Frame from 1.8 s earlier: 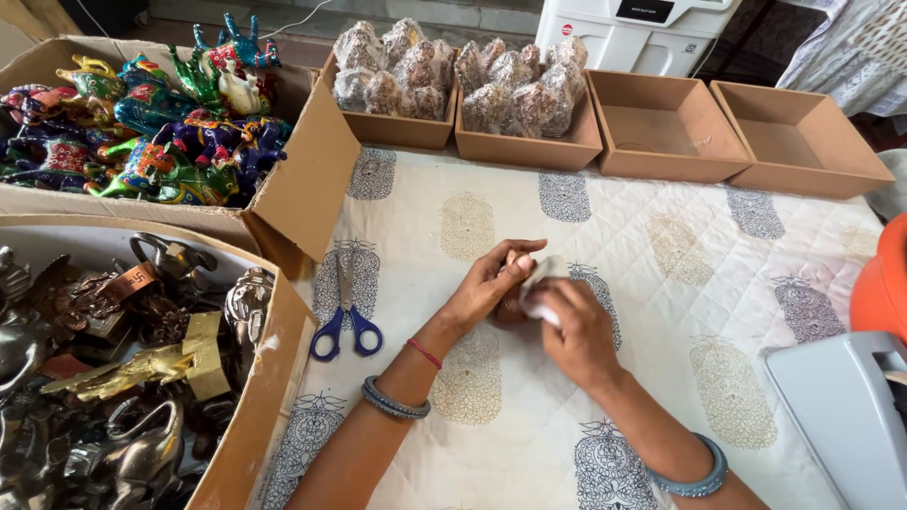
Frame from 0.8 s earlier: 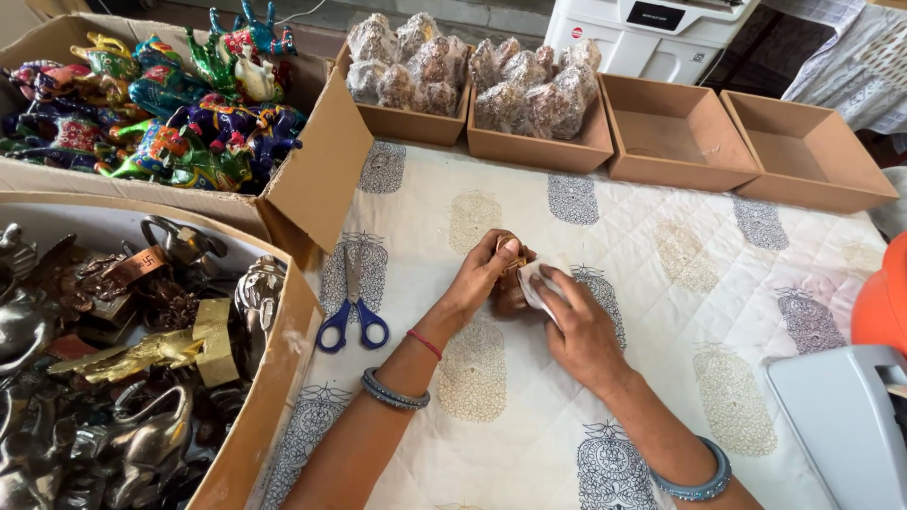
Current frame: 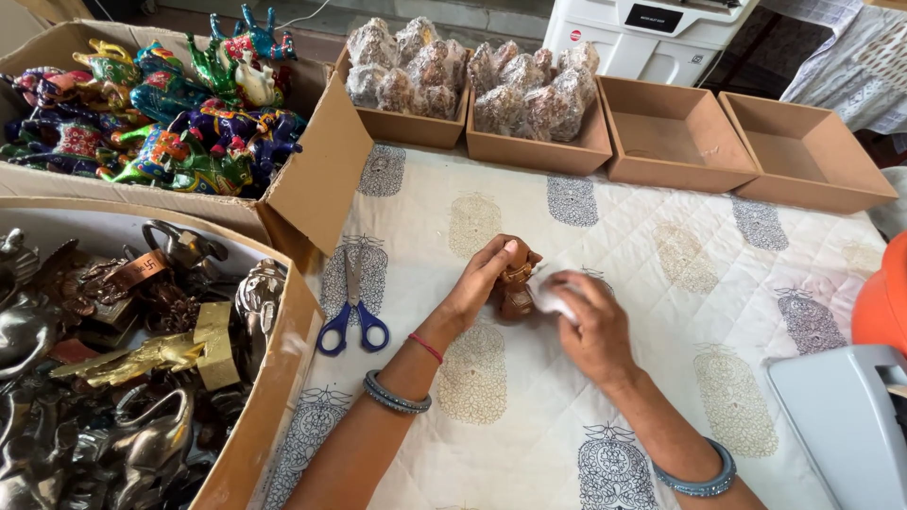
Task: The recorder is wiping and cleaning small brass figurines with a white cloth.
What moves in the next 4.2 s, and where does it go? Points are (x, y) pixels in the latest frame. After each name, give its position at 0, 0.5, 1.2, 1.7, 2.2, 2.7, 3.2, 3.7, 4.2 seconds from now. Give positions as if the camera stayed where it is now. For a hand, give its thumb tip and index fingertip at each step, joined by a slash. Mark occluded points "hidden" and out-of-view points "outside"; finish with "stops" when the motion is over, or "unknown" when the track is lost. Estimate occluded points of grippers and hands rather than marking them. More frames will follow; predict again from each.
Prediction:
white cloth: (551, 296) (536, 307) (559, 307) (560, 306) (565, 310) (562, 300) (563, 298) (569, 298) (569, 278)
left hand: (511, 244)/(528, 250) (523, 250)/(533, 257) (528, 262)/(538, 258) (524, 267)/(542, 256) (528, 271)/(546, 258) stops
right hand: (567, 311)/(550, 285) (525, 336)/(509, 329) (568, 323)/(549, 301) (566, 320)/(548, 308) (567, 309)/(556, 298) (570, 306)/(557, 285) (569, 310)/(555, 289) (574, 308)/(560, 290) (577, 302)/(564, 284)

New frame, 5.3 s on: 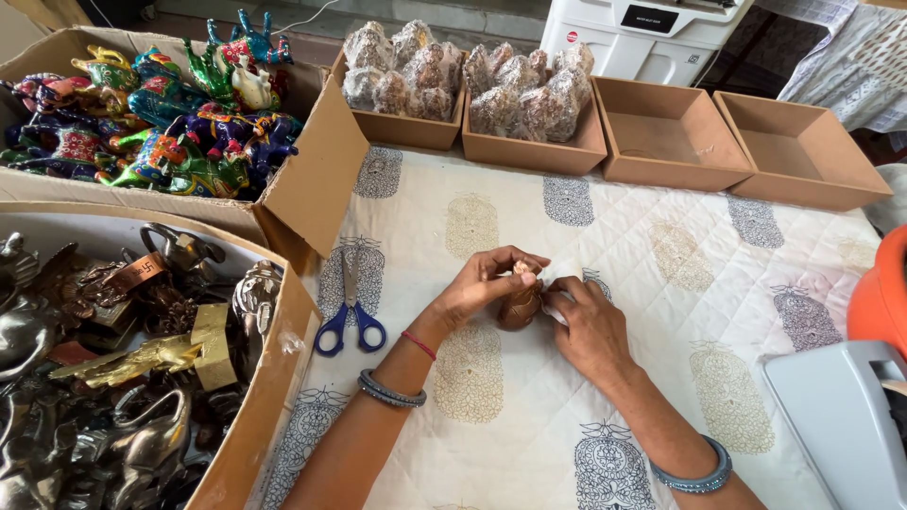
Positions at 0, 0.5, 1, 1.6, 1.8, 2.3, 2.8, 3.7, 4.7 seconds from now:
small copper-colored figurine: (519, 300) (522, 302) (524, 294) (521, 282) (517, 279) (508, 268) (507, 271) (508, 289) (524, 300)
white cloth: (556, 306) (558, 312) (556, 309) (579, 275) (575, 276) (557, 292) (553, 270) (564, 286) (561, 287)
left hand: (531, 277)/(543, 263) (544, 291)/(549, 274) (549, 288)/(538, 270) (549, 278)/(523, 274) (536, 264)/(519, 266) (506, 235)/(496, 250) (506, 236)/(496, 251) (516, 261)/(518, 236) (545, 282)/(540, 266)
right hand: (564, 322)/(548, 304) (557, 319)/(548, 309) (557, 317)/(543, 306) (589, 291)/(578, 273) (584, 292)/(571, 276) (564, 308)/(549, 303) (564, 302)/(546, 273) (574, 302)/(560, 282) (566, 310)/(551, 296)

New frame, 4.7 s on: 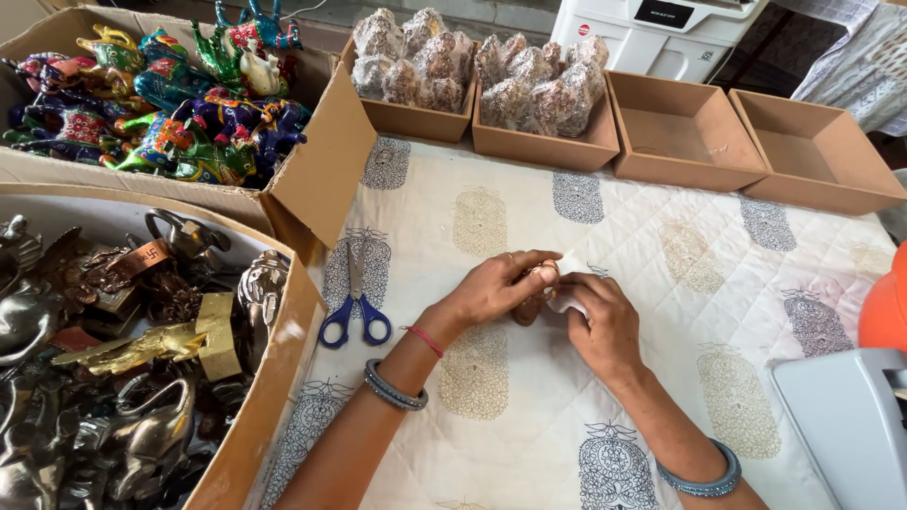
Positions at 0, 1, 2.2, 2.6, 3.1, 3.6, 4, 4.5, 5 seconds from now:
small copper-colored figurine: (533, 297) (521, 274) (520, 275) (514, 268) (522, 265) (523, 274) stops
white cloth: (570, 285) (557, 299) (564, 279) (543, 285) (537, 298) (586, 281) (551, 299) (562, 284) (560, 300)
left hand: (555, 280)/(549, 263) (532, 257)/(515, 265) (525, 253)/(509, 278) (521, 251)/(513, 281) (520, 250)/(514, 277) (522, 250)/(509, 281) (525, 258)/(516, 280) (532, 262)/(518, 281) (534, 273)/(520, 278)
right hand: (575, 308)/(559, 294) (570, 310)/(554, 285) (568, 311)/(551, 291) (538, 327)/(518, 305) (528, 338)/(511, 322) (576, 306)/(567, 299) (556, 316)/(546, 274) (562, 315)/(544, 287) (553, 323)/(543, 313)

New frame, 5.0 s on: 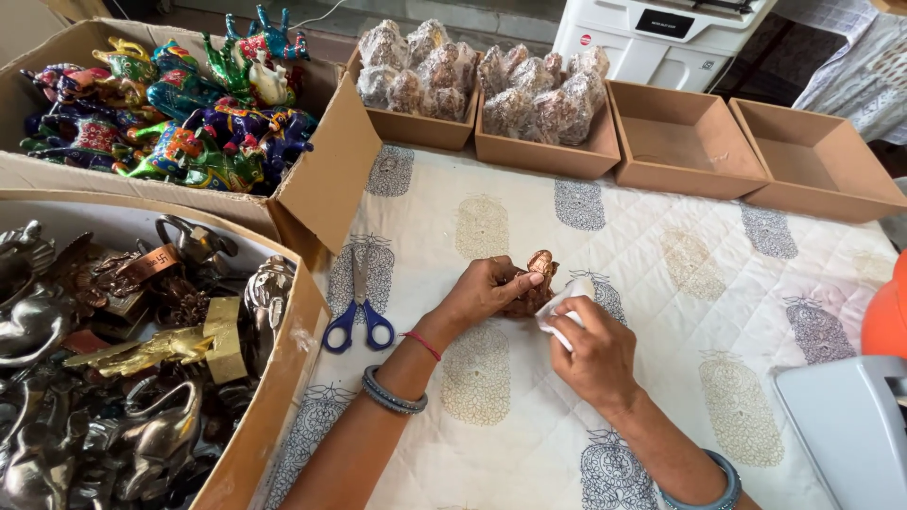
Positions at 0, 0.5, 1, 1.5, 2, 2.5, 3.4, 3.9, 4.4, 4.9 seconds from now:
small copper-colored figurine: (533, 286) (537, 283) (534, 294) (537, 291) (537, 287) (538, 286) (540, 289) (538, 289) (519, 302) (531, 296)
white cloth: (565, 307) (553, 313) (571, 300) (577, 288) (572, 297) (559, 304) (586, 275) (570, 298) (555, 277) (560, 268)
left hand: (540, 280)/(526, 285) (543, 286)/(518, 296) (527, 258)/(523, 287) (526, 327)/(531, 290) stops
right hand: (559, 330)/(549, 320) (550, 332)/(536, 316) (570, 317)/(564, 292) (574, 313)/(567, 290) (574, 325)/(558, 303) (560, 324)/(546, 297) (587, 306)/(578, 275) (581, 317)/(565, 301) (565, 318)/(532, 296) (570, 301)/(549, 259)

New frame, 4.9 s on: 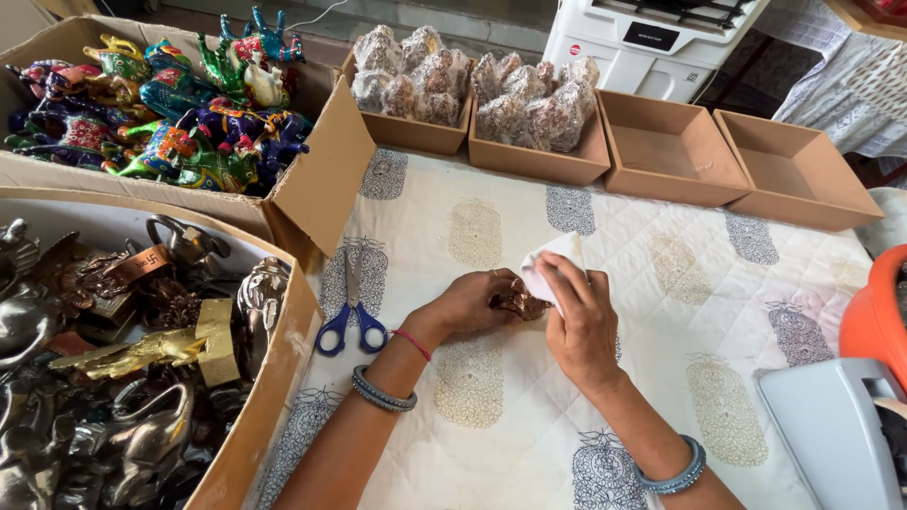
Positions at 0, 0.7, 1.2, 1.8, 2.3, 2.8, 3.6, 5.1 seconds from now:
white cloth: (550, 271) (560, 302) (543, 286) (578, 282) (557, 306) (574, 297) (541, 300) (567, 310)
right hand: (560, 302)/(538, 261) (561, 323)/(552, 303) (529, 323)/(518, 303) (575, 313)/(569, 276) (558, 326)/(556, 295) (573, 317)/(567, 302) (536, 339)/(522, 319) (566, 319)/(557, 304)

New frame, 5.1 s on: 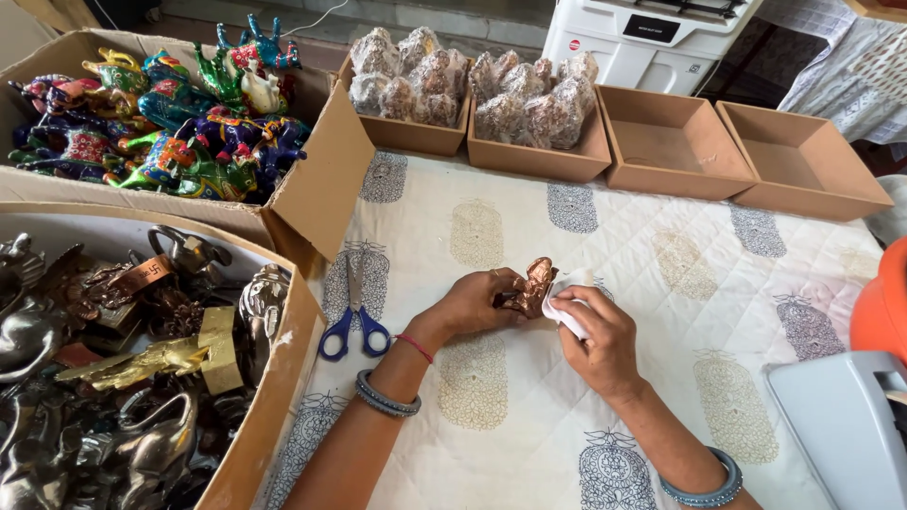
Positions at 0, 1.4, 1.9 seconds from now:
white cloth: (565, 309) (551, 307) (555, 335)
right hand: (564, 319)/(554, 303) (539, 337)/(530, 323) (560, 348)/(549, 347)

